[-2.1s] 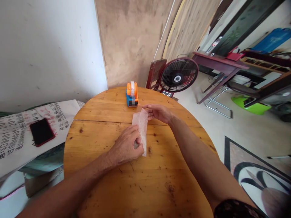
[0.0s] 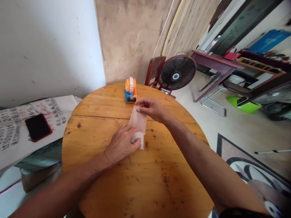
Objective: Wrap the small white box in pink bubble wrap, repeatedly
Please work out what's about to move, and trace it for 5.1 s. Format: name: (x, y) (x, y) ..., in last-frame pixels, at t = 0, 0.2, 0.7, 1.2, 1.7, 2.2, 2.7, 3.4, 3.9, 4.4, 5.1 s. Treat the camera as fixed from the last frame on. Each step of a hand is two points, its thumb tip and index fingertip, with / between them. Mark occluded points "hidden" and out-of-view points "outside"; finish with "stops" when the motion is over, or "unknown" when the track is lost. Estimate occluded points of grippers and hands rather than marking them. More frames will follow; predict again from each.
pink bubble wrap sheet: (138, 124) (139, 126) (137, 136) (135, 139) (136, 141) (134, 145) (137, 139) (134, 139) (134, 141) (133, 139) (131, 141)
small white box with red logo: (138, 139) (137, 139) hidden hidden hidden hidden (139, 141) (134, 142) (134, 144) (133, 141) (132, 138)
left hand: (136, 137)/(140, 135) (136, 137)/(138, 135) (137, 137)/(134, 121) (135, 137)/(133, 137) (134, 138)/(135, 138) (127, 142)/(135, 138) (137, 139)/(137, 139) (135, 141)/(132, 121) (134, 145)/(133, 120) (132, 138)/(131, 120) (131, 134)/(133, 127)
right hand: (137, 110)/(135, 106) (139, 114)/(135, 109) (140, 130)/(133, 118) (138, 146)/(133, 130) (142, 146)/(136, 135) (139, 147)/(133, 141) (141, 147)/(140, 127) (138, 141)/(139, 123) (136, 132)/(134, 125) (139, 123)/(138, 127) (136, 131)/(134, 132)

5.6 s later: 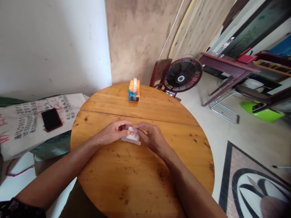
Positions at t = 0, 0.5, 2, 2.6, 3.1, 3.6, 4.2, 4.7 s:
pink bubble wrap sheet: (132, 136) (130, 136) (129, 135) (130, 135) (134, 137) (131, 136) (134, 129) (136, 130)
left hand: (132, 132)/(134, 127) (131, 131)/(133, 128) (128, 129)/(130, 127) (129, 130)/(130, 127) (133, 131)/(135, 128) (130, 128)/(127, 130) (132, 126)/(131, 120) (135, 128)/(134, 123)
right hand: (136, 130)/(132, 130) (138, 135)/(132, 137) (135, 135)/(132, 134) (137, 128)/(136, 132) (152, 111)/(150, 116) (149, 120)/(148, 114) (143, 118)/(146, 110) (143, 119)/(148, 110)

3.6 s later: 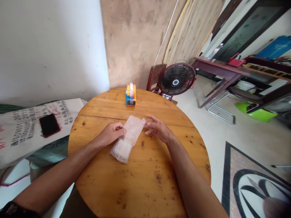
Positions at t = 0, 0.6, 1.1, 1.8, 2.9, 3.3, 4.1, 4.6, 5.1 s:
pink bubble wrap sheet: (128, 139) (131, 132) (133, 133) (134, 130) (129, 134) (133, 135) (128, 133) (128, 139) (132, 143)
small white box with red logo: hidden hidden hidden (133, 140) (133, 140) (132, 139) (132, 147) (134, 138) (166, 141)
left hand: (127, 131)/(124, 133) (129, 129)/(128, 124) (132, 131)/(131, 127) (118, 126)/(115, 130) (122, 186)/(135, 180) (126, 144)/(126, 124) (129, 160)/(134, 137) (129, 167)/(128, 134) (131, 171)/(132, 141)
right hand: (145, 123)/(144, 117) (139, 121)/(143, 113) (139, 121)/(144, 113) (152, 128)/(151, 118) (151, 126)/(152, 117) (151, 126)/(151, 116) (135, 144)/(131, 144) (139, 141)/(137, 137) (167, 144)/(168, 131)

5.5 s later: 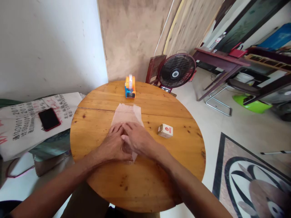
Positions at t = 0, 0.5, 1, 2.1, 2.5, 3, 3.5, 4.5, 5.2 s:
pink bubble wrap sheet: (127, 124) (132, 134) (128, 133) (133, 131) (133, 131) (133, 135) (128, 124) (127, 136) (128, 135)
small white box with red logo: (165, 131) (165, 131) (165, 131) (165, 131) (165, 131) (164, 129) (125, 148) (133, 128) (132, 130)
left hand: (132, 157)/(132, 132) (131, 134)/(128, 127) (120, 111)/(120, 102) (133, 144)/(132, 128) (134, 149)/(133, 128) (135, 149)/(133, 128) (130, 140)/(134, 129) (121, 123)/(125, 121) (121, 124)/(126, 122)
right hand: (123, 137)/(124, 130) (136, 131)/(137, 126) (135, 130)/(141, 123) (142, 127)/(142, 122) (143, 128)/(141, 125) (166, 132)/(167, 131) (124, 155)/(115, 136) (132, 135)/(133, 126) (132, 136)/(132, 126)

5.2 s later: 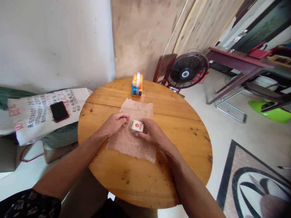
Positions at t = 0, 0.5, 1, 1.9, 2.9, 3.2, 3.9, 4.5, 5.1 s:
pink bubble wrap sheet: (133, 131) (133, 132) (133, 130) (139, 119) (140, 122) (138, 121) (132, 120) (132, 118) (139, 119)
left hand: (126, 120)/(131, 119) (127, 119)/(131, 117) (121, 155)/(125, 152) (137, 124)/(135, 125) (137, 125)/(137, 121) (138, 125)/(138, 122) (121, 121)/(121, 117) (126, 122)/(123, 123) (136, 123)/(135, 126)
right hand: (136, 133)/(137, 124) (136, 135)/(135, 122) (139, 126)/(138, 118) (143, 126)/(144, 122) (142, 124)/(144, 126) (143, 124)/(138, 122) (136, 130)/(132, 127) (133, 132)/(132, 129) (133, 132)/(136, 111)

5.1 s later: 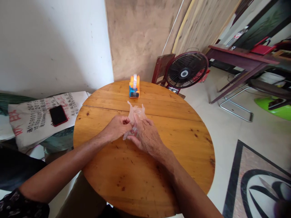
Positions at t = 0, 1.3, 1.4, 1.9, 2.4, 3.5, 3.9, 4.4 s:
pink bubble wrap sheet: (135, 121) (141, 126) (141, 127) (143, 127) (142, 126) (135, 121) (135, 121) (137, 124)
left hand: (132, 126)/(131, 128) (131, 134)/(136, 134) (131, 134)/(135, 134) (132, 134)/(136, 133) (132, 134)/(135, 133) (134, 132)/(134, 129) (133, 130)/(133, 127) (134, 132)/(134, 132)
right hand: (129, 135)/(131, 113) (146, 123)/(143, 124) (145, 119)/(141, 119) (147, 108)/(141, 107) (145, 140)/(155, 125) (135, 125)/(140, 117) (141, 132)/(139, 117) (143, 113)/(147, 110)

